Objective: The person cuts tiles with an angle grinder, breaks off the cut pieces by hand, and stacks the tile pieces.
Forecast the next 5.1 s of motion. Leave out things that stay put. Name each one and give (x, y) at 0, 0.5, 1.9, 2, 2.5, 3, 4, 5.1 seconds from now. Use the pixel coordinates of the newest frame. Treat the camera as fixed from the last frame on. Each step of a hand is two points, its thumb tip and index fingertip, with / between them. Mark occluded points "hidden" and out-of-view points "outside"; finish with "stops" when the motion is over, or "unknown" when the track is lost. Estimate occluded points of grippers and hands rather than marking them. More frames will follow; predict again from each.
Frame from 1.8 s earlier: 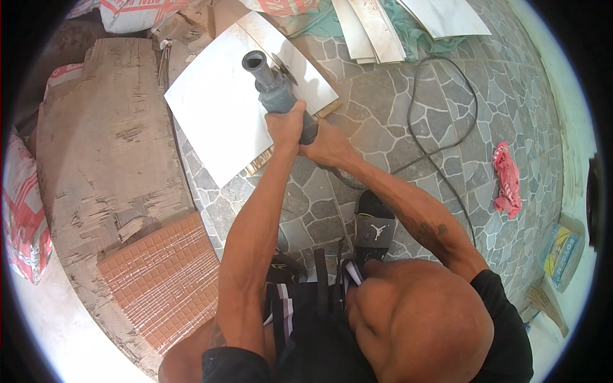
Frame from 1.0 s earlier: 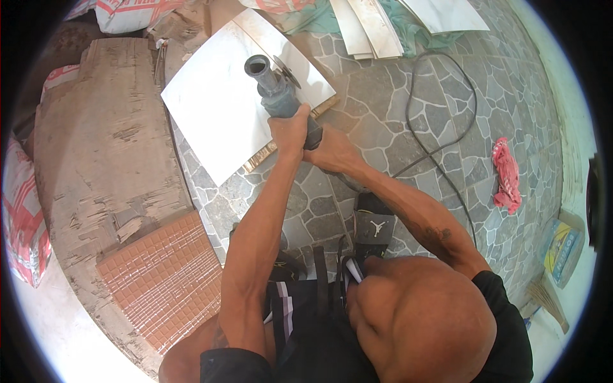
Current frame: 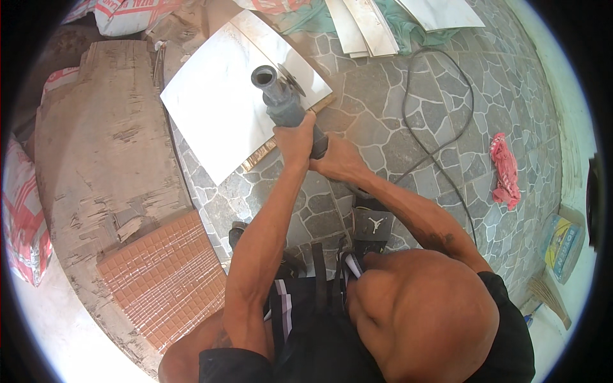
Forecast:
grey angle grinder: (287, 111) (293, 116) (308, 134) (293, 113) (223, 40) (216, 29) (216, 29) (221, 34)
left hand: (311, 115)/(289, 123) (315, 120)/(299, 126) (330, 134)/(312, 135) (314, 115)/(296, 121) (245, 40)/(239, 53) (234, 30)/(229, 43) (236, 28)/(230, 41) (240, 34)/(234, 46)
right hand: (305, 163)/(327, 153) (309, 168)/(329, 150) (329, 186)/(345, 165) (311, 165)/(327, 144) (241, 83)/(263, 72) (227, 67)/(247, 63) (227, 64)/(246, 63) (231, 70)/(248, 69)

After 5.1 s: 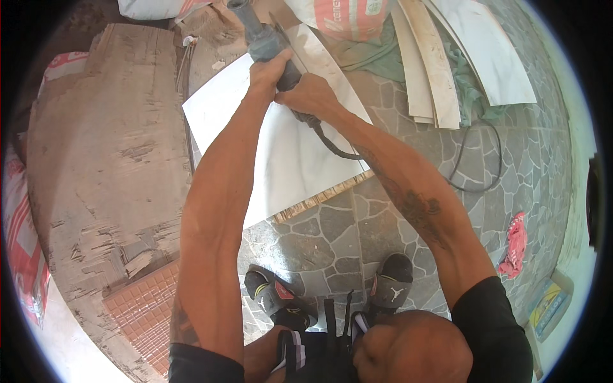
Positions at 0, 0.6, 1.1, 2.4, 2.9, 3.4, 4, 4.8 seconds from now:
grey angle grinder: (267, 48) (272, 55) (275, 59) (286, 79) (289, 87) (294, 93) (300, 105) (308, 122)
left hand: (290, 53)/(277, 64) (295, 61)/(285, 71) (298, 67)/(286, 76) (309, 88)/(298, 96) (313, 94)/(300, 104) (317, 102)/(303, 110) (324, 115)/(312, 121) (333, 130)/(321, 136)
right hand: (275, 100)/(294, 101) (281, 111)/(300, 108) (287, 119)/(305, 115) (300, 143)/(317, 136) (303, 152)/(321, 144) (306, 159)/(325, 150) (313, 172)/(333, 162) (324, 189)/(345, 171)

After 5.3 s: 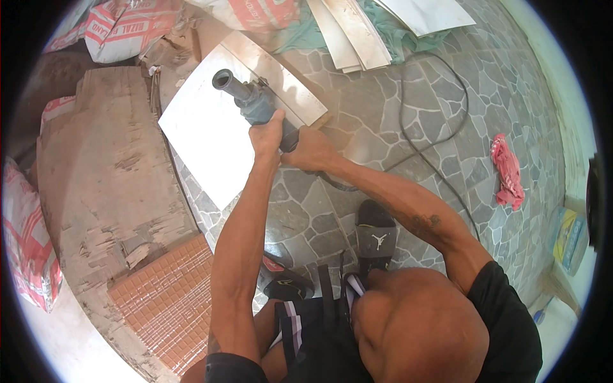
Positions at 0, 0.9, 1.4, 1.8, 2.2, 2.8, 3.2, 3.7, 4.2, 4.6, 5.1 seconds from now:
grey angle grinder: (260, 108) (268, 119) (274, 124) (277, 127) (278, 131) (282, 134) (286, 139) (290, 142) (295, 148) (295, 152) (278, 133)
left hand: (282, 111)/(275, 121) (288, 120)/(282, 130) (295, 125)/(288, 133) (299, 128)/(292, 136) (301, 132)/(290, 140) (305, 135)/(295, 142) (309, 139)/(302, 142) (313, 143)/(300, 142) (318, 149)/(305, 149) (318, 152)/(305, 151) (301, 136)/(292, 135)
right hand: (282, 161)/(303, 145) (289, 168)/(310, 150) (299, 174)/(313, 159) (302, 177)/(318, 165) (305, 180)/(323, 168) (310, 185)/(323, 173) (315, 188)/(326, 175) (319, 193)/(330, 174) (324, 198)/(334, 183) (325, 203)/(335, 182) (312, 192)/(320, 169)

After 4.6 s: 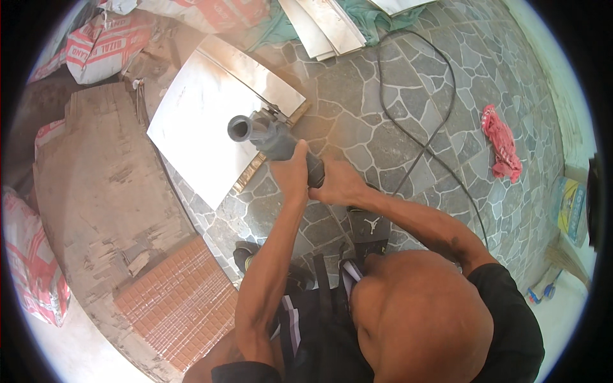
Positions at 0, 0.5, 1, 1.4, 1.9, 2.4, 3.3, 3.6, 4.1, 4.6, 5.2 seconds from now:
grey angle grinder: (279, 145) (260, 126) (307, 117) (370, 111) (432, 100) (447, 99) stops
narrow white tile strip: (257, 71) (257, 71) (257, 71) (257, 71) (257, 71) (257, 71) (257, 71) (257, 71) (245, 68) (315, 48) (318, 5)
left hand: (302, 142)/(290, 143) (281, 128)/(274, 128) (323, 128)/(314, 128) (355, 146)/(345, 142) (248, 152)/(242, 150) (264, 146)/(258, 141) (268, 146)/(261, 140) (257, 147)/(250, 142) (186, 172)/(177, 182) (185, 175)/(202, 178) (170, 184)/(182, 187)
right hand: (313, 192)/(322, 170) (297, 181)/(304, 158) (318, 177)/(329, 151) (365, 152)/(385, 133) (426, 135)/(444, 127) (438, 129)/(459, 126) (337, 122)/(344, 114) (285, 109)/(301, 95) (287, 88)/(293, 86) (373, 91)/(365, 87) (347, 39)/(356, 39)

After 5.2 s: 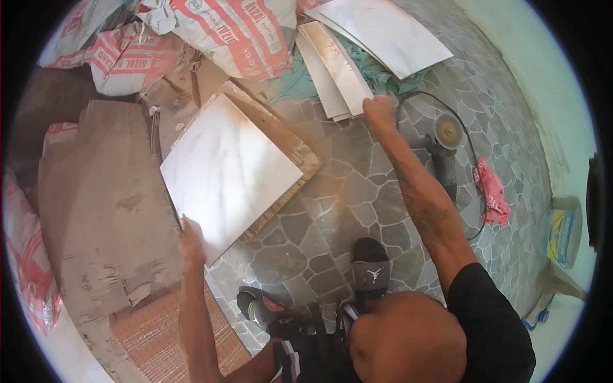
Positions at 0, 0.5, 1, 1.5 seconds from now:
large white marbled tile: (228, 174) (282, 178) (388, 101) (396, 24)
left hand: (179, 219)/(189, 224) (204, 216)/(222, 224) (312, 110)/(322, 120) (340, 50)/(341, 67)
right hand: (361, 100)/(369, 100) (386, 206)/(374, 202) (420, 142)/(415, 133) (442, 27)/(438, 25)

